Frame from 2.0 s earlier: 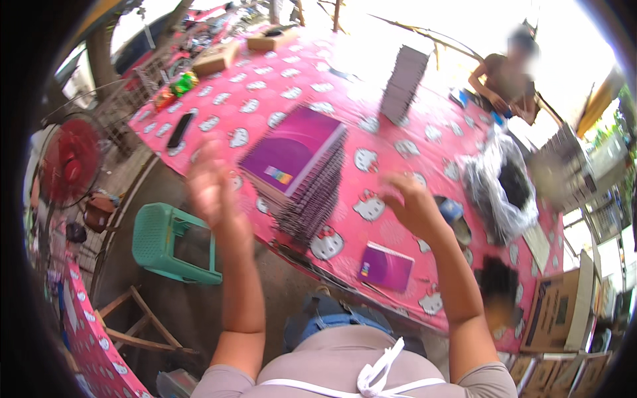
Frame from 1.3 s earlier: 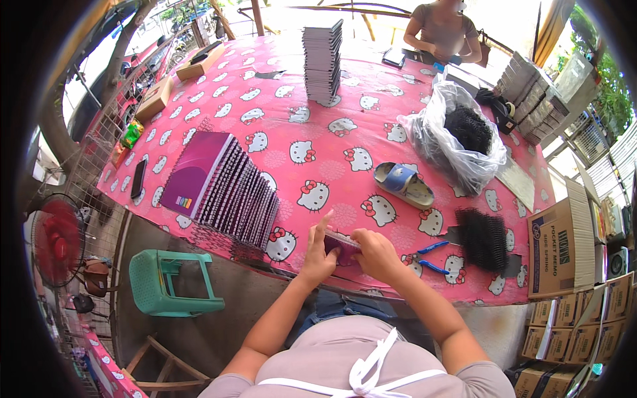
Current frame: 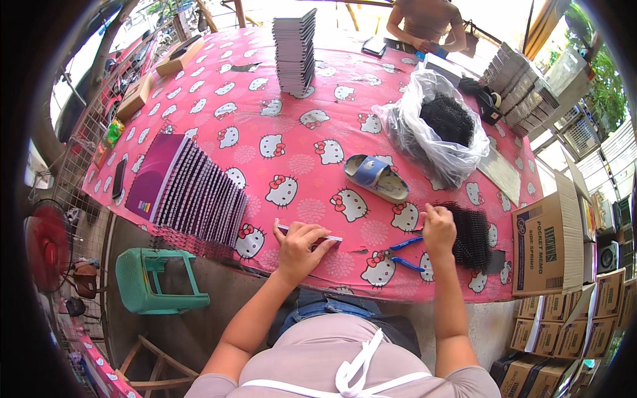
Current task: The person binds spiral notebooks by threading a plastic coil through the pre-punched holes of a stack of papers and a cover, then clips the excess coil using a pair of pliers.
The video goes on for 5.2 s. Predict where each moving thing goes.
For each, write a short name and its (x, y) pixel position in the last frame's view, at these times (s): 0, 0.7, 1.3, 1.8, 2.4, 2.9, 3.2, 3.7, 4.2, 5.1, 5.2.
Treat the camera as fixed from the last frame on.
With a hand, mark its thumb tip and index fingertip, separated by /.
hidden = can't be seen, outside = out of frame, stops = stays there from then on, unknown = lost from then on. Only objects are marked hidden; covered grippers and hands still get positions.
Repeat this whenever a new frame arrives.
purple notebook: (310, 237) (309, 237) (309, 240) (310, 239) (310, 240) (312, 239) (313, 239) (314, 240) (302, 236) (295, 225) (298, 214)
black plastic spiral coil: (423, 217) (362, 258) (347, 244) (344, 240) (339, 241) (345, 246) (343, 248) (341, 247) (315, 237) (303, 220) (304, 212)
blue slide sandal: (376, 178) (376, 178) (376, 178) (376, 178) (376, 178) (376, 178) (379, 170) (371, 220) (339, 228) (365, 170) (365, 170)
left hand: (332, 241)/(327, 234) (333, 240)/(327, 237) (332, 245)/(328, 239) (331, 244)/(327, 231) (328, 243)/(326, 235) (331, 245)/(328, 240) (329, 249)/(324, 236) (328, 247)/(322, 235) (300, 238)/(299, 225) (298, 231)/(291, 227) (300, 230)/(292, 225)
right hand: (424, 214)/(428, 205) (353, 268)/(363, 258) (346, 249)/(347, 235) (349, 246)/(344, 232) (337, 239)/(343, 235) (355, 214)/(359, 213) (388, 189)/(396, 181) (367, 232)/(362, 216) (352, 230)/(347, 215) (404, 261)/(404, 233) (402, 261)/(403, 238)

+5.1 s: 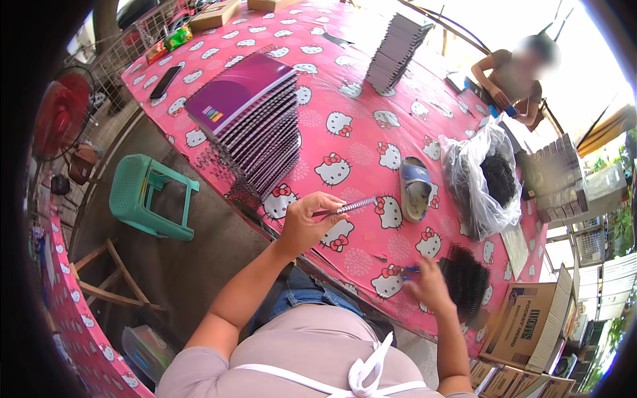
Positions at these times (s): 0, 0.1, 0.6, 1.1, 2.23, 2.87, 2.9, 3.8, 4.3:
purple notebook: (343, 208) (353, 200) (368, 211) (337, 223) (256, 124) (240, 137) (246, 133) (356, 63) (356, 63)
black plastic spiral coil: (350, 207) (358, 200) (379, 206) (346, 220) hidden hidden hidden hidden hidden
blue-handled pliers: (409, 272) (407, 273) (377, 246) (389, 259) (390, 270) (390, 270) (390, 270) (391, 137) (375, 109)
stack of purple spiral notebooks: (249, 127) (249, 127) (249, 127) (249, 127) (249, 127) (264, 151) (268, 148) (350, 93) (350, 93)
left hand: (340, 215)/(337, 208) (345, 215)/(342, 207) (357, 222)/(359, 216) (344, 224)/(347, 214) (234, 176)/(230, 154) (247, 197)/(245, 184) (249, 196)/(248, 183) (329, 96)/(322, 78) (339, 107)/(336, 97)
right hand: (407, 283)/(419, 258) (407, 283)/(419, 262) (373, 252)/(380, 237) (381, 256)/(397, 232) (378, 227)/(393, 206) (380, 282)/(407, 264) (381, 282)/(407, 264) (372, 152)/(396, 131) (356, 125)/(381, 103)

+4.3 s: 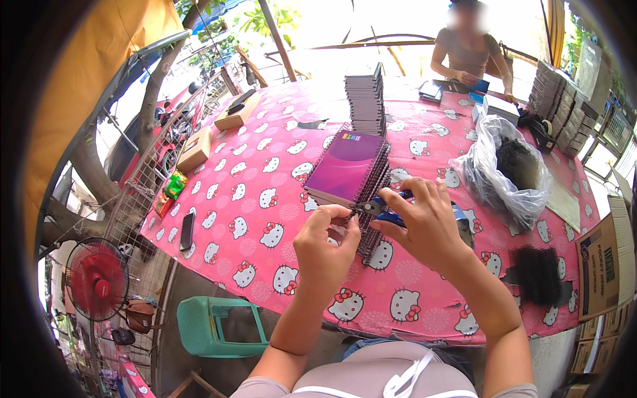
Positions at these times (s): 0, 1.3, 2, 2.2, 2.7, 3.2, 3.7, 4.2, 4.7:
blue-handled pliers: (384, 207) (382, 214) (389, 223) (381, 219) (383, 228) (393, 231) (391, 230) (387, 233) (388, 238)
bunch of black coil offcuts: hidden hidden (330, 227) (333, 228) (332, 228) (331, 233) (338, 237) stops
left hand: (354, 220)/(347, 214) (352, 216)/(337, 210) (351, 221)/(333, 216) (353, 221)/(336, 214) (354, 222)/(335, 216) (353, 227)/(334, 220) (357, 233)/(342, 226) stops
right hand: (376, 226)/(385, 193) (373, 221)/(404, 205) (380, 233)/(407, 213) (373, 233)/(402, 219) (379, 241)/(404, 229) (385, 238)/(411, 226) (383, 238)/(405, 219) (384, 245)/(406, 229) (385, 250)/(406, 239)

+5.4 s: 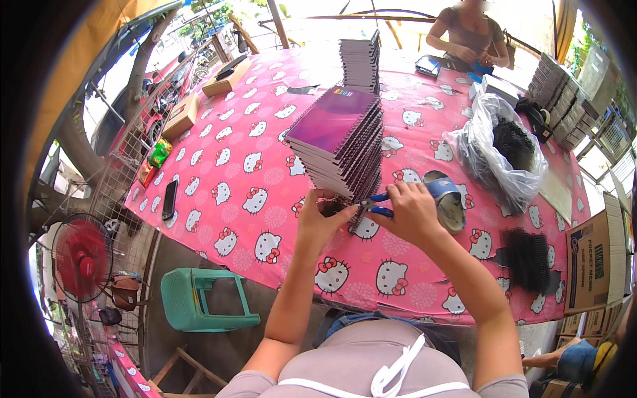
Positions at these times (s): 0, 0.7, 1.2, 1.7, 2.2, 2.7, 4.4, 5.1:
blue-handled pliers: (376, 205) (374, 211) (374, 212) (376, 214) (378, 214) (380, 212) (377, 225) (374, 225)
bunch of black coil offcuts: (330, 206) (324, 206) (326, 209) (325, 210) (326, 212) (333, 213) (326, 220) (334, 220)
left hand: (350, 205)/(332, 194) (343, 204)/(327, 196) (345, 209)/(329, 198) (345, 210)/(330, 199) (347, 212)/(329, 201) (353, 214)/(335, 201) (348, 222)/(332, 211) (353, 222)/(336, 212)
right hand: (371, 215)/(393, 196) (369, 225)/(394, 215) (372, 227)/(393, 216) (373, 225)/(392, 215) (375, 223)/(395, 213) (373, 223)/(396, 208) (372, 232)/(392, 222) (374, 235)/(392, 226)

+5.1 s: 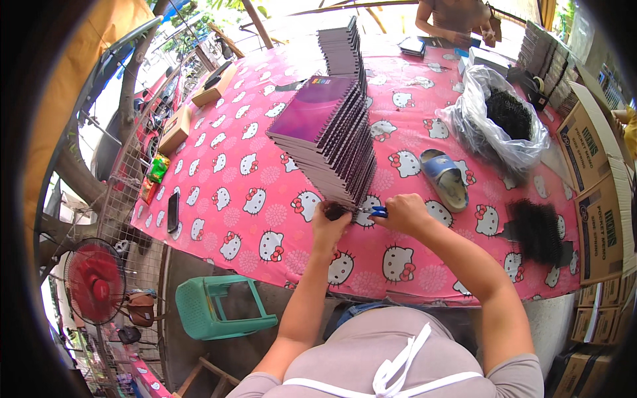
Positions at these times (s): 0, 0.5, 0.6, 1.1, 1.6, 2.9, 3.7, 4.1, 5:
blue-handled pliers: (375, 212) (382, 214) (381, 210) (374, 210) (417, 247) (422, 247) (413, 229) (363, 160) (361, 171)
bunch of black coil offcuts: (334, 211) (333, 215) (335, 215) (337, 214) (347, 229) hidden hidden hidden hidden
left hand: (353, 211)/(336, 203) (351, 217)/(333, 209) (352, 218)/(334, 209) (353, 219)/(331, 206) (368, 239)/(350, 214) (338, 245)/(341, 238) (369, 115)/(369, 85) (355, 111)/(368, 88) (367, 139)/(347, 134)
right hand: (376, 222)/(394, 211) (380, 222)/(395, 209) (378, 215)/(393, 203) (374, 214)/(389, 200) (411, 265)/(418, 216) (511, 61)/(525, 73) (414, 237)/(415, 214) (362, 176)/(363, 138) (357, 180)/(359, 156)

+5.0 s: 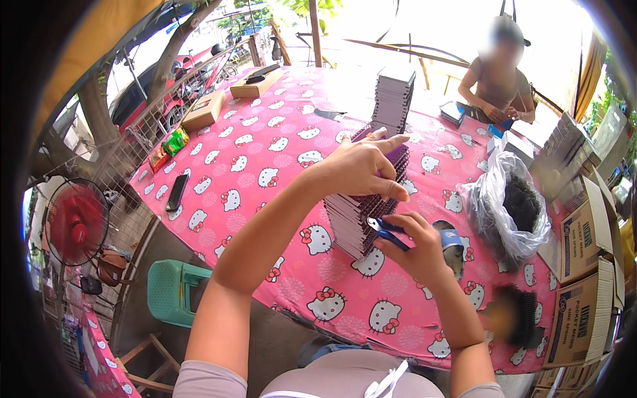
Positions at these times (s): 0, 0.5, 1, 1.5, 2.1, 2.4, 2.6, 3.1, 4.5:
blue-handled pliers: (386, 231) (393, 233) (392, 233) (385, 238) (388, 234) (387, 231) (385, 231) (386, 250) (389, 248)
left hand: (403, 207)/(383, 192) (400, 203)/(382, 189) (401, 203)/(378, 200) (397, 202)/(373, 195) (407, 207)/(391, 198) (402, 205)/(367, 201) (401, 203)/(367, 201) (407, 210)/(379, 206) (381, 222)/(403, 215)
right hand: (381, 239)/(388, 216) (385, 242)/(399, 215) (383, 247)/(391, 221) (382, 231)/(378, 231) (383, 249)/(392, 221) (380, 245)/(392, 217) (379, 241)/(390, 213) (382, 238)/(380, 237) (383, 262)/(394, 234)

